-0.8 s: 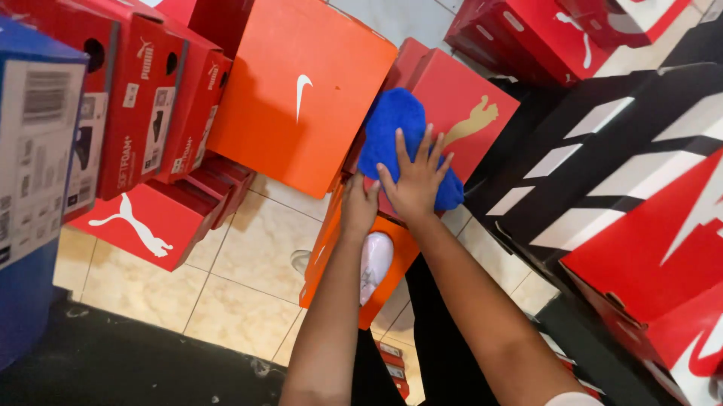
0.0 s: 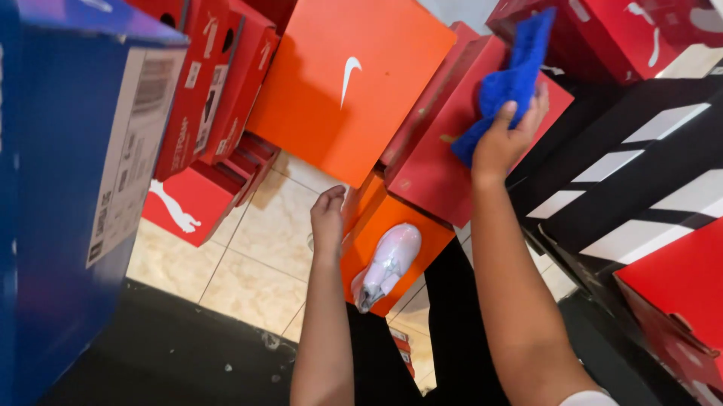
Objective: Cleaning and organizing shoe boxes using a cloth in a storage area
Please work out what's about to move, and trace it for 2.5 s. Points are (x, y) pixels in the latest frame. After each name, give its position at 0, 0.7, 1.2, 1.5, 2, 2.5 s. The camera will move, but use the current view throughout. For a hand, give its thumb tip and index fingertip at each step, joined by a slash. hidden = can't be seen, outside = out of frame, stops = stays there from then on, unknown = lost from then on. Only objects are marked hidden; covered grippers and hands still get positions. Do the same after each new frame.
blue cloth: (508, 90) (448, 77) (487, 80) (453, 189) (467, 148) (485, 98)
left hand: (340, 199)/(342, 187) (402, 186)/(380, 156) (386, 176)/(358, 155) (384, 179)/(358, 156) (371, 190)/(345, 168) (373, 189)/(347, 163)
right hand: (510, 100)/(529, 85) (416, 79)/(441, 47) (463, 82)/(508, 64) (474, 138)/(457, 140) unknown

